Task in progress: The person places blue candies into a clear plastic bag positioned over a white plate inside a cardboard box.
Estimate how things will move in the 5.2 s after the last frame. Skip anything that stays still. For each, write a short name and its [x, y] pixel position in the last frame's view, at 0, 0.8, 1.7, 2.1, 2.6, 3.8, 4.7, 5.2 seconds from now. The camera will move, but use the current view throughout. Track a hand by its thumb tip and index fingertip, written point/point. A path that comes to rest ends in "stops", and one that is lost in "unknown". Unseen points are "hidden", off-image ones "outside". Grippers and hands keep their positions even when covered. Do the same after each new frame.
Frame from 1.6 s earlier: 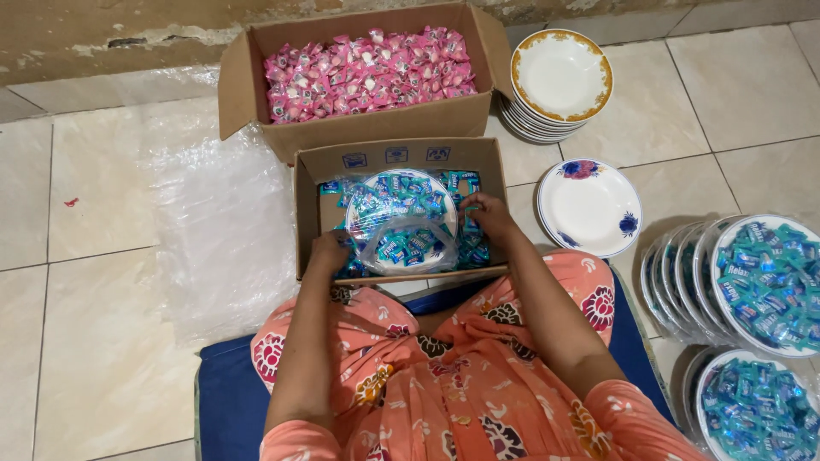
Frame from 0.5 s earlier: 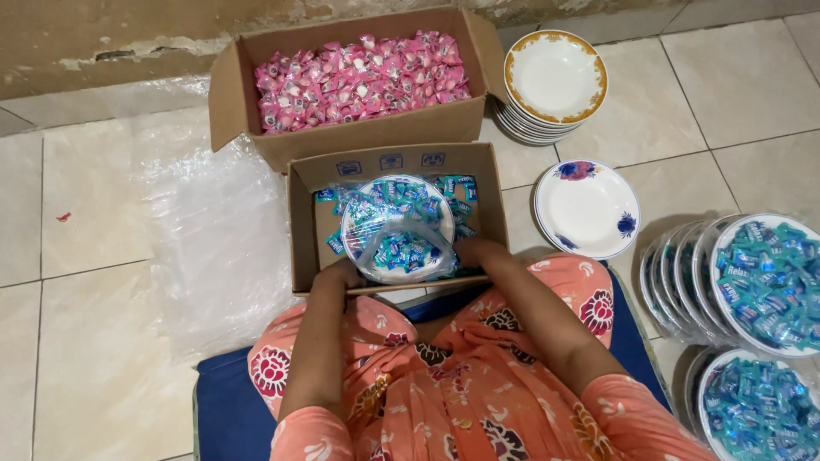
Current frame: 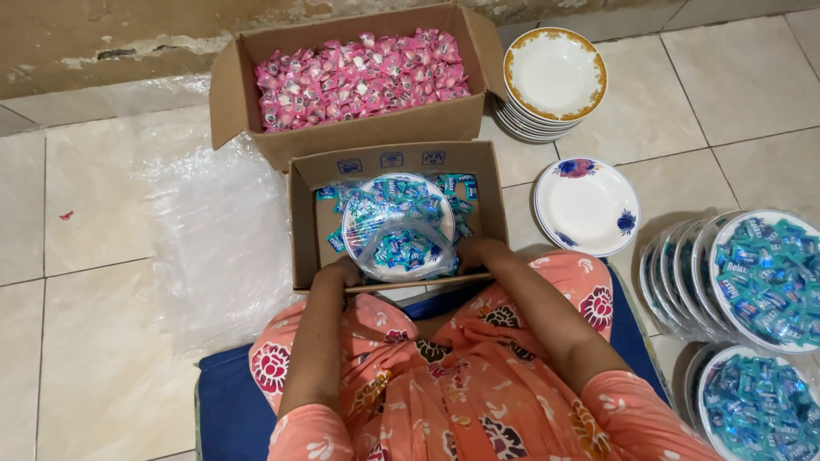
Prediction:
left hand: [364, 283]/[358, 271] [304, 326]/[303, 302] [348, 288]/[345, 264] [346, 290]/[344, 266] [379, 267]/[381, 262] [356, 280]/[348, 260] [340, 260]/[338, 260] [382, 264]/[393, 252]
right hand: [458, 278]/[466, 266] [461, 254]/[456, 251] [456, 248]/[454, 249] [450, 232]/[443, 223] [411, 249]/[396, 237] [465, 262]/[459, 259] [455, 223]/[451, 215] [426, 236]/[416, 224]

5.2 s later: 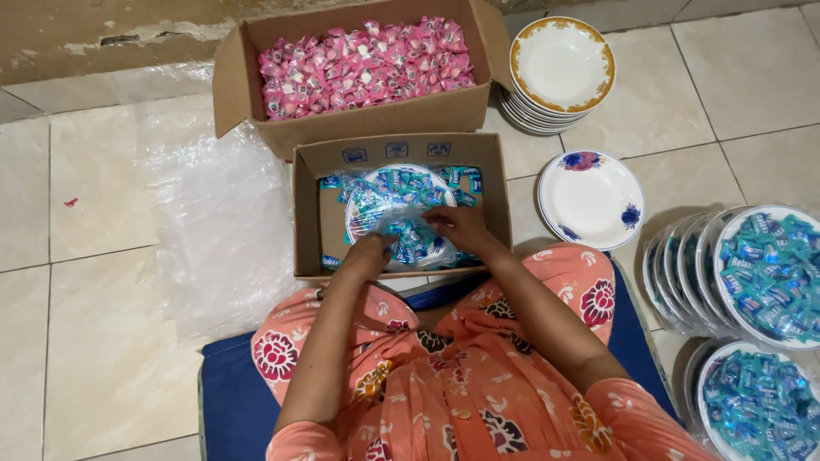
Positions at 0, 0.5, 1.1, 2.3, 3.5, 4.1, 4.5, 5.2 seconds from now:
clear plastic bag: [400, 219] [400, 221] [401, 197] [402, 223] stops
left hand: [386, 254]/[397, 242] [370, 253]/[369, 241] [351, 199]/[349, 189] [360, 264]/[354, 258] [360, 274]/[358, 262] [393, 261]/[401, 247] [389, 248]/[399, 234] [363, 287]/[355, 278]
right hand: [431, 227]/[421, 215] [438, 242]/[439, 233] [449, 179]/[455, 173] [458, 254]/[461, 247] [461, 223]/[457, 211] [448, 228]/[447, 213] [424, 248]/[417, 235] [453, 242]/[450, 240]

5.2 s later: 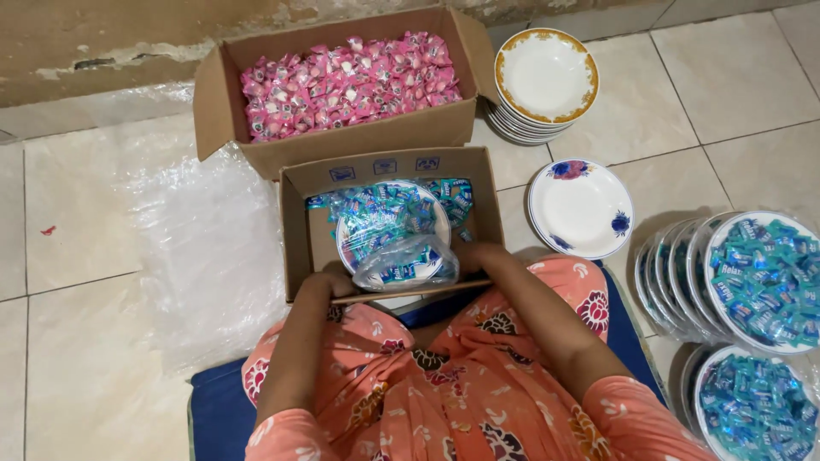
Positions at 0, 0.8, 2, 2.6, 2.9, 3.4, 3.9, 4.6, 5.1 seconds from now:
left hand: [360, 302]/[352, 292] [349, 292]/[355, 276] [332, 225]/[342, 206] [328, 236]/[325, 239] [338, 237]/[347, 228] [395, 274]/[404, 249] [339, 257]/[335, 233] [349, 282]/[344, 262] [334, 247]/[332, 236]
right hand: [450, 255]/[447, 251] [458, 243]/[447, 231] [460, 228]/[448, 216] [456, 224]/[451, 213] [458, 216]/[458, 208] [430, 262]/[416, 243] [442, 236]/[455, 237] [462, 234]/[445, 234] [464, 221]/[466, 211]

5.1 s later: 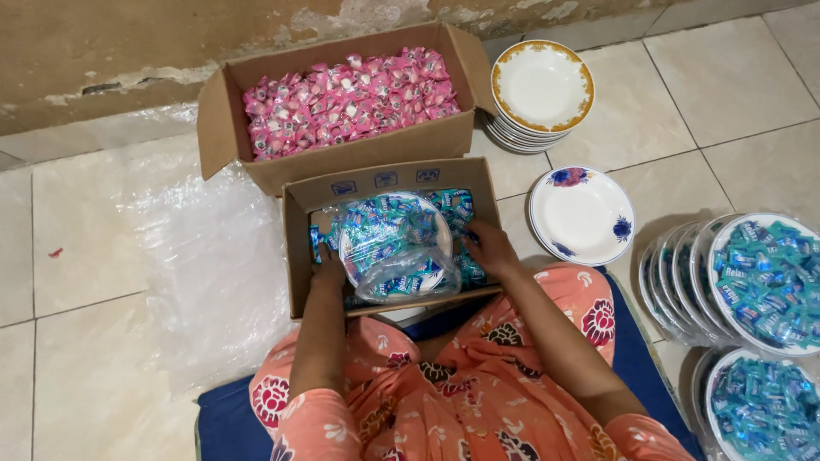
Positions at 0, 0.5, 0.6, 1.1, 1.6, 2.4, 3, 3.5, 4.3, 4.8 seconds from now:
clear plastic bag: [397, 251] [397, 251] [397, 251] [397, 251] [397, 251] [393, 250] [402, 257] [403, 272] [400, 278] [404, 279]
left hand: [335, 266]/[333, 255] [334, 270]/[330, 270] [334, 270]/[330, 271] [342, 284]/[334, 272] [342, 268]/[339, 258] [374, 288]/[353, 271] [356, 292]/[353, 286] [356, 334]/[350, 341] [354, 352]/[353, 359] [357, 361]/[357, 365]
right hand: [462, 238]/[464, 228] [464, 234]/[467, 221] [464, 232]/[467, 219] [466, 229]/[469, 219] [467, 231]/[470, 221] [445, 264]/[443, 236] [462, 259]/[463, 246] [481, 295]/[481, 281] [482, 301]/[493, 298] [440, 234]/[440, 242]

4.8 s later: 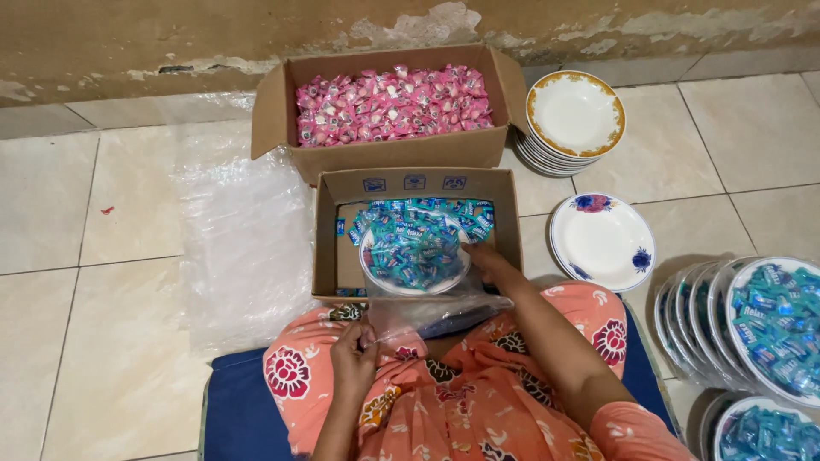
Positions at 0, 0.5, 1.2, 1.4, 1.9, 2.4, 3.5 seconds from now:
white floral plate with blue candies: [415, 254] [423, 245] [439, 238] [427, 242] [410, 241] [404, 234] [433, 274]
clear plastic bag: [423, 277] [432, 275] [447, 282] [439, 290] [427, 286] [417, 280] [428, 281]
left hand: [369, 345]/[369, 348] [389, 360]/[380, 366] [346, 310]/[341, 277] [352, 273]/[380, 261] [358, 273]/[366, 264] [347, 274]/[366, 259] [370, 297]/[383, 289]
right hand: [461, 242]/[460, 250] [467, 247]/[465, 231] [498, 248]/[491, 234] [489, 245]/[488, 229] [507, 278]/[501, 256] [509, 333]/[505, 317] [503, 251]/[473, 260]

